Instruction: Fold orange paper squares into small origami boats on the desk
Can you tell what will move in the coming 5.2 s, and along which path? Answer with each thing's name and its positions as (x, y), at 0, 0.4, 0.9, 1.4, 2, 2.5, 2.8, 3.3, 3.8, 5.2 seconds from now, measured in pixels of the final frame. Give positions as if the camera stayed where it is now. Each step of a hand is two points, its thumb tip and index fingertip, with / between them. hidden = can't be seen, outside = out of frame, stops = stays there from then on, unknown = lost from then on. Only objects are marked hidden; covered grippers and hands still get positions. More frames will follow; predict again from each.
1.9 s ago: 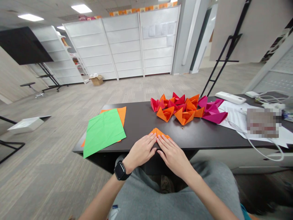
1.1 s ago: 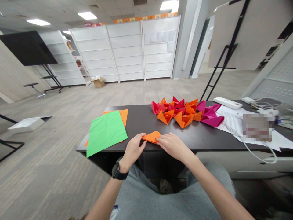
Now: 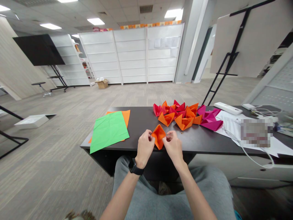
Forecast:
orange origami paper: (159, 136) (156, 132) (158, 134) (158, 140) (159, 129) (162, 128) (158, 130) (160, 128) (156, 131) (157, 144)
left hand: (151, 137)/(153, 134) (153, 134)/(156, 132) (151, 134)/(153, 130) (150, 136)/(158, 133) (156, 133)/(155, 123) (157, 136)/(156, 126) (153, 134)/(155, 131) (155, 134)/(156, 135) (153, 135)/(153, 135) (149, 147)/(158, 145)
right hand: (165, 137)/(165, 135) (160, 134)/(157, 129) (162, 132)/(158, 127) (166, 138)/(158, 129) (161, 134)/(161, 123) (164, 133)/(166, 126) (163, 135)/(163, 127) (159, 136)/(158, 134) (161, 136)/(160, 132) (166, 144)/(156, 141)

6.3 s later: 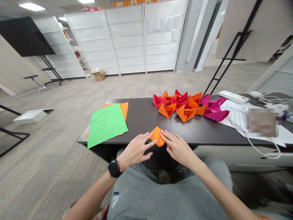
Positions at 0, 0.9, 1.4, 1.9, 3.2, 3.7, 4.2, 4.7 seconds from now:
orange origami paper: (157, 136) (157, 134) (156, 132) (158, 129) (157, 130) (156, 130) (156, 127) (159, 125)
left hand: (151, 154)/(157, 141) (153, 158)/(161, 142) (153, 135)/(152, 123) (152, 126)/(146, 119) (151, 125)/(150, 125) (146, 125)/(145, 122) (146, 123)/(145, 121) (144, 123)/(143, 122)
right hand: (170, 145)/(159, 135) (168, 145)/(158, 135) (162, 133)/(160, 123) (167, 127)/(162, 122) (166, 125)/(162, 125) (166, 123)/(163, 124) (169, 123)/(166, 123) (172, 124)/(171, 123)

